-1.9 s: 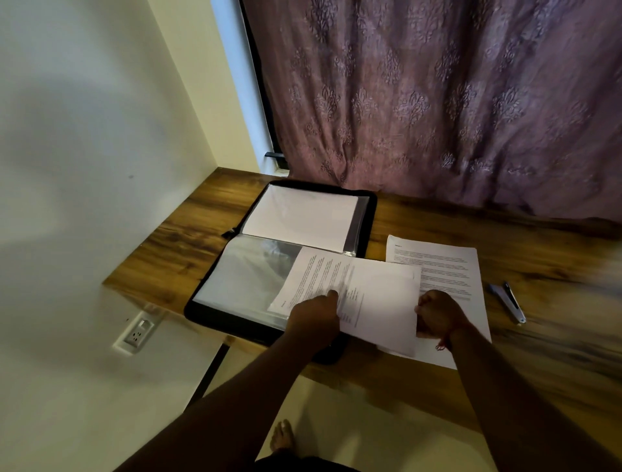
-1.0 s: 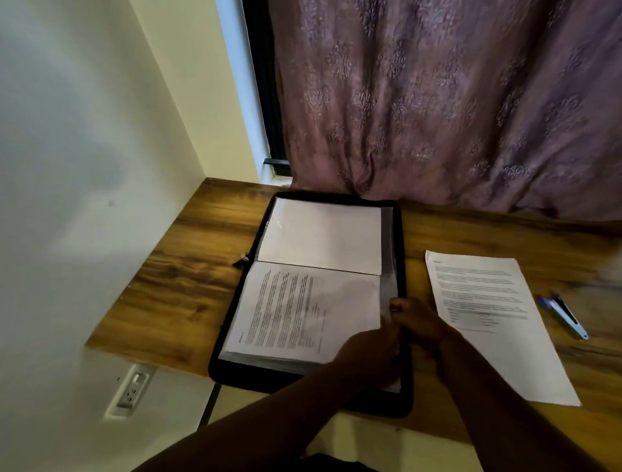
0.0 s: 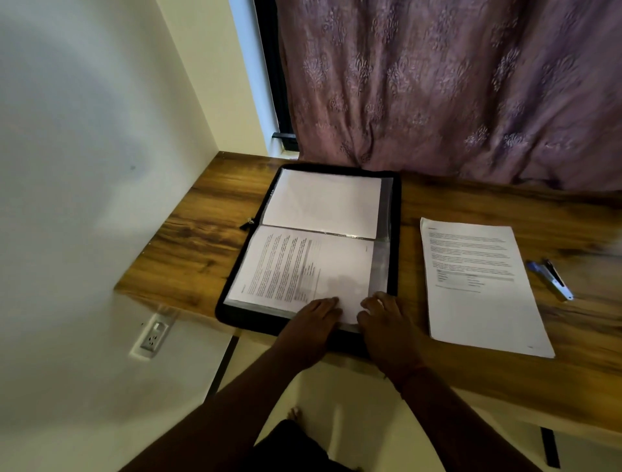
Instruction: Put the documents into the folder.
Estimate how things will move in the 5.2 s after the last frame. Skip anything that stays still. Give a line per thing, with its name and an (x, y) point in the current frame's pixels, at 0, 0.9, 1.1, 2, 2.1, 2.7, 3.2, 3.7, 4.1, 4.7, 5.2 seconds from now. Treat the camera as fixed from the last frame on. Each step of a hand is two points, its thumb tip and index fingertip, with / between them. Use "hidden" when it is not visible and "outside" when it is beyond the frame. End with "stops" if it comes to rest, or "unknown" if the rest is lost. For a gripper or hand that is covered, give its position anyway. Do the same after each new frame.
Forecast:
printed paper document: (306, 272) (313, 201) (322, 192) (324, 201) stops
printed paper document: (479, 282) (479, 282) (479, 282) (479, 282) (479, 282) (479, 282) (474, 282) (468, 283) (441, 243) (448, 249) (456, 258)
left hand: (329, 326)/(336, 309) (251, 186)/(246, 192) (263, 168)/(261, 171) (292, 210)/(292, 192) (298, 219)/(298, 199) (347, 254)/(351, 231) (441, 269)/(432, 252) (448, 275)/(448, 254) (413, 258)/(404, 247) (384, 298)/(365, 274) (380, 303)/(377, 278)
right hand: (370, 333)/(366, 325) (374, 218)/(383, 207) (383, 215)/(384, 211) (356, 215)/(370, 200) (353, 219)/(369, 206) (385, 244)/(404, 224) (504, 276)/(528, 264) (499, 282)/(510, 273) (504, 263)/(498, 261) (481, 279)/(489, 281) (483, 294)/(491, 292)

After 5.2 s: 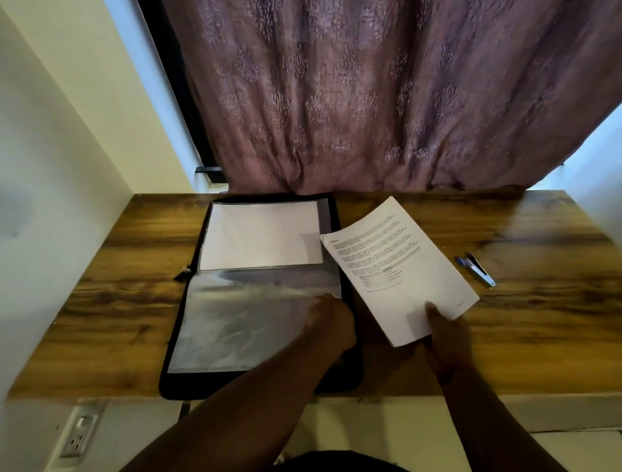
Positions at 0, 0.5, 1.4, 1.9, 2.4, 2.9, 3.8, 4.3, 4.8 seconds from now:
printed paper document: (398, 271) (410, 270) (420, 320) (406, 315) (410, 300) (387, 298) (298, 309) (270, 313) (253, 313)
left hand: (339, 330)/(331, 304) (323, 318)/(318, 304) (321, 320)/(309, 312) (335, 331)/(327, 319) (330, 295)/(319, 291) (338, 331)/(326, 318) (346, 329)/(336, 314) (345, 327)/(337, 318) (336, 335)/(336, 326)
right hand: (428, 301)/(434, 297) (448, 291)/(450, 285) (469, 327)/(464, 326) (455, 328)/(446, 323) (466, 315)/(442, 307) (429, 278)/(421, 275) (352, 289)/(351, 284) (344, 299)/(340, 298) (328, 299)/(329, 299)

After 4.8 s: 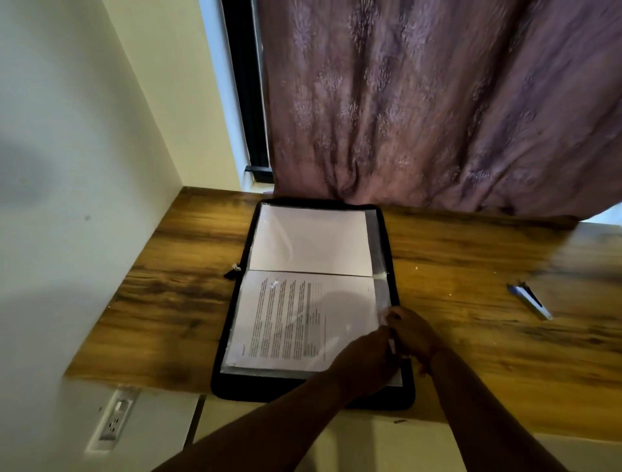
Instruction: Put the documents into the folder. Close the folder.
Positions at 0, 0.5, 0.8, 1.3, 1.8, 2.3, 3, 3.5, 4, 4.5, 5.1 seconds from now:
black zippered document folder: (314, 290) (314, 290) (314, 290) (314, 291) (316, 295) (320, 296) (322, 287) (322, 307) (321, 318) (334, 312) (341, 314)
printed paper document: (306, 319) (310, 322) (310, 322) (308, 310) (320, 245) (316, 243) (320, 228) hidden hidden hidden hidden
left hand: (396, 353)/(393, 343) (308, 372)/(302, 345) (303, 374)/(299, 347) (238, 343)/(246, 321) (247, 218)/(250, 223) (269, 220)/(258, 217) (269, 212)/(259, 207) (240, 264)/(244, 250) (232, 299)/(246, 290) (268, 301)/(260, 286) (282, 295)/(270, 278)
right hand: (383, 314)/(381, 313) (369, 373)/(371, 344) (387, 377)/(380, 353) (373, 357)/(365, 331) (394, 251)/(400, 243) (368, 222)/(383, 217) (374, 215)/(390, 212) (395, 276)/(398, 264) (397, 316)/(388, 303) (393, 296)/(396, 284) (397, 297)/(398, 274)

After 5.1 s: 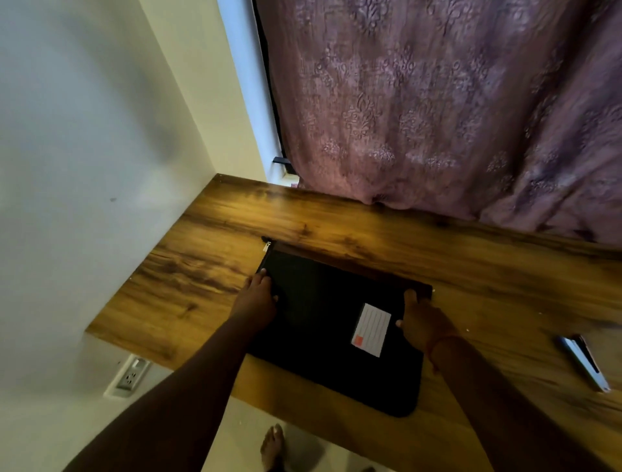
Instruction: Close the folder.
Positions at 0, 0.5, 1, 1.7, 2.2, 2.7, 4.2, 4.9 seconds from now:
black zippered document folder: (337, 326) (333, 322) (329, 313) (337, 304) (337, 304) (337, 304) (334, 308) (332, 310)
left hand: (275, 296)/(268, 276) (341, 266)/(340, 244) (357, 266)/(371, 247) (383, 231)/(394, 228) (391, 228)/(394, 230) (391, 227)/(394, 228) (386, 235)/(395, 236) (379, 239)/(395, 238)
right hand: (399, 321)/(407, 295) (356, 370)/(371, 372) (328, 359)/(345, 366) (377, 248)/(396, 233) (392, 241)/(405, 234) (393, 239)/(405, 228) (384, 242)/(392, 244) (407, 249)/(400, 246)

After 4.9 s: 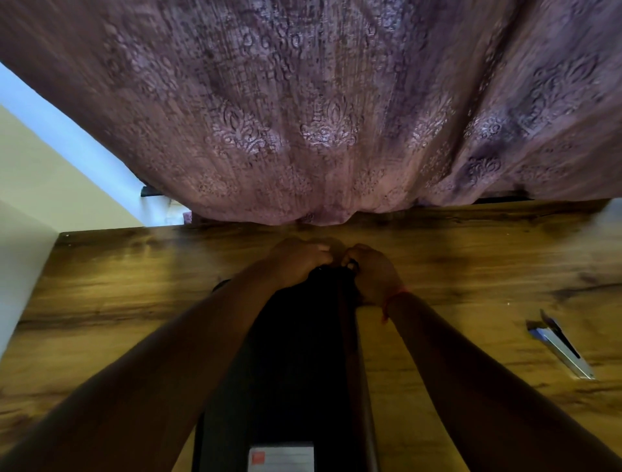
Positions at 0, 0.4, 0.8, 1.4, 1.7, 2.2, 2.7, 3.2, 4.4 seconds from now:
left hand: (319, 268)/(336, 260) (315, 266)/(333, 260) (324, 268)/(334, 267) (317, 268)/(337, 259) (321, 269)/(330, 259) (331, 271)/(337, 270) (327, 269)/(336, 266) (305, 272)/(323, 272) (208, 297)/(220, 285)
right hand: (355, 270)/(345, 269) (346, 269)/(339, 267) (339, 275)/(343, 268) (338, 276)/(341, 270) (331, 270)/(329, 265) (328, 282)/(333, 271) (348, 281)/(342, 274) (360, 288)/(349, 276) (211, 314)/(225, 279)

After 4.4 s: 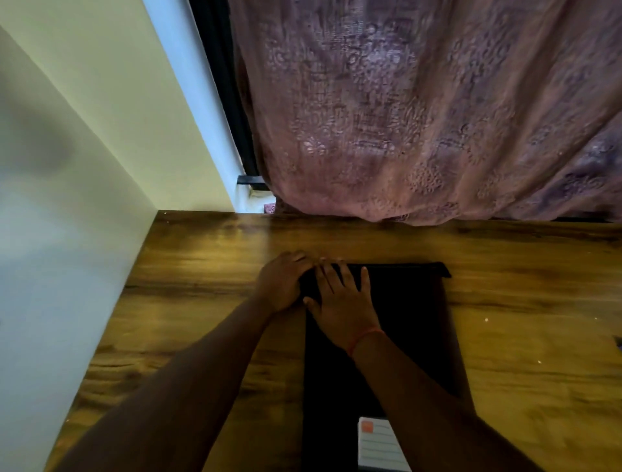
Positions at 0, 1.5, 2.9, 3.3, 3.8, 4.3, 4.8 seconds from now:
black zippered document folder: (384, 370) (393, 393) (398, 415) (387, 402) (391, 411) (391, 400) (408, 412)
left hand: (303, 281)/(311, 272) outside/(312, 469) outside outside outside outside outside
right hand: (309, 296)/(319, 266) (315, 353)/(317, 319) outside outside/(293, 470) outside outside outside/(378, 433)

